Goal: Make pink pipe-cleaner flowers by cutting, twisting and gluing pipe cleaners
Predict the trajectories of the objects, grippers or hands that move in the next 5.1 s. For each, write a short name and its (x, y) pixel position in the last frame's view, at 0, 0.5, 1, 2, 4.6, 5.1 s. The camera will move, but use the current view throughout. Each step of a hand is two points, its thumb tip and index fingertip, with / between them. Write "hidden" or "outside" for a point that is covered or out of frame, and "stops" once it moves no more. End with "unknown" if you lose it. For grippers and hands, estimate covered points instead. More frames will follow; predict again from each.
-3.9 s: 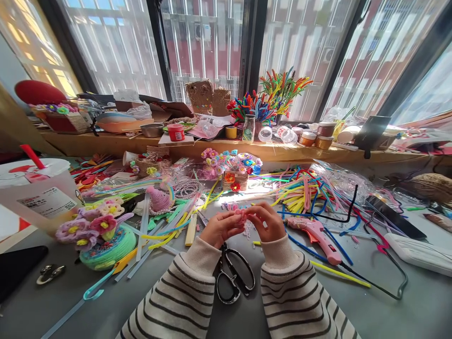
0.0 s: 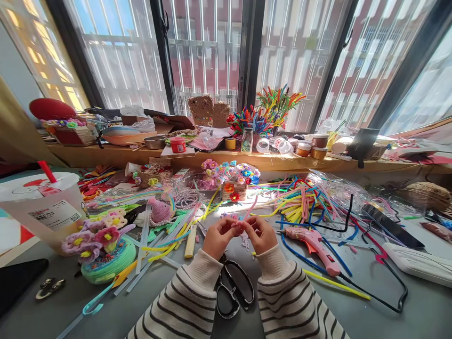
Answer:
pink pipe-cleaner flower: (239, 222) (239, 225) (238, 226) (235, 223) (223, 217) (204, 213)
left hand: (242, 228)/(241, 225) (242, 228)/(241, 224) (242, 227)/(240, 224) (235, 221)/(232, 218) (223, 215)/(224, 212) (204, 212)/(202, 208)

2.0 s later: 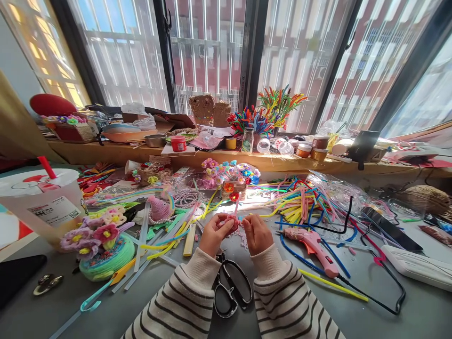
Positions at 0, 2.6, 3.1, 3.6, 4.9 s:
pink pipe-cleaner flower: (234, 222) (223, 216) (203, 212) (202, 209) (196, 208)
left hand: (235, 220)/(231, 217) (222, 214)/(223, 211) (203, 210)/(202, 207) (202, 210)/(200, 204) (199, 208)/(195, 203)

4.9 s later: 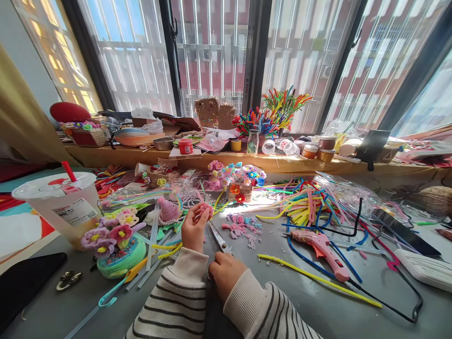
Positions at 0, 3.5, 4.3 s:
pink pipe-cleaner flower: (204, 210) (216, 215) (214, 214)
large black-handled scissors: (227, 259) (227, 259) (247, 269)
left hand: (208, 210)/(204, 205) (219, 216)/(219, 208) (217, 215)/(217, 209)
right hand: (214, 270)/(213, 274) (212, 290)/(206, 284) (221, 279)/(214, 272)

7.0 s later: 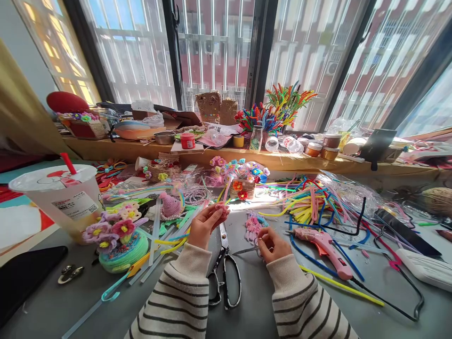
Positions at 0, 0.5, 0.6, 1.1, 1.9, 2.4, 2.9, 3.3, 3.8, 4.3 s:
pink pipe-cleaner flower: (222, 210) (224, 213) (224, 214) (226, 215) (236, 219) (238, 220) (239, 220) (237, 217) stops
small metal scissors: (253, 250) (252, 253) (253, 254) (250, 237) (241, 238) stops
left hand: (222, 211)/(222, 205) (226, 214)/(225, 211) (227, 214)/(225, 211) (227, 212)/(226, 209) (239, 214)/(237, 215) (240, 214)/(237, 217) (239, 214)/(237, 216) (237, 214)/(237, 210) (237, 215)/(234, 215) (238, 215)/(234, 215)
right hand: (258, 240)/(257, 240) (258, 260)/(259, 258) (255, 256)/(260, 258) (249, 242)/(250, 245) (232, 247)/(242, 252) (234, 245)/(244, 254) (237, 241)/(245, 253) (233, 246)/(243, 253) stops

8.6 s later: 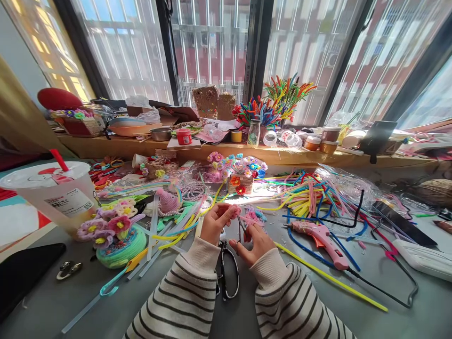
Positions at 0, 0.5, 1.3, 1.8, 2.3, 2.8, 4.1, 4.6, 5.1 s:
small metal scissors: (240, 233) (241, 232) (241, 231) (241, 231) (241, 233) (243, 233) (251, 228) (247, 230) (240, 234)
left hand: (234, 210)/(233, 208) (236, 211)/(233, 208) (236, 211)/(233, 207) (237, 212)/(233, 208) (237, 212)/(232, 208) (234, 211)/(230, 205) (224, 204)/(221, 202) (232, 207)/(221, 200) (236, 211)/(225, 203)
right hand: (232, 241)/(245, 244) (233, 240)/(246, 248) (233, 240)/(243, 251) (233, 240)/(244, 250) (232, 242)/(244, 249) (233, 243)/(245, 248) (242, 238)/(248, 249) (244, 236)/(240, 248) (230, 244)/(243, 250)

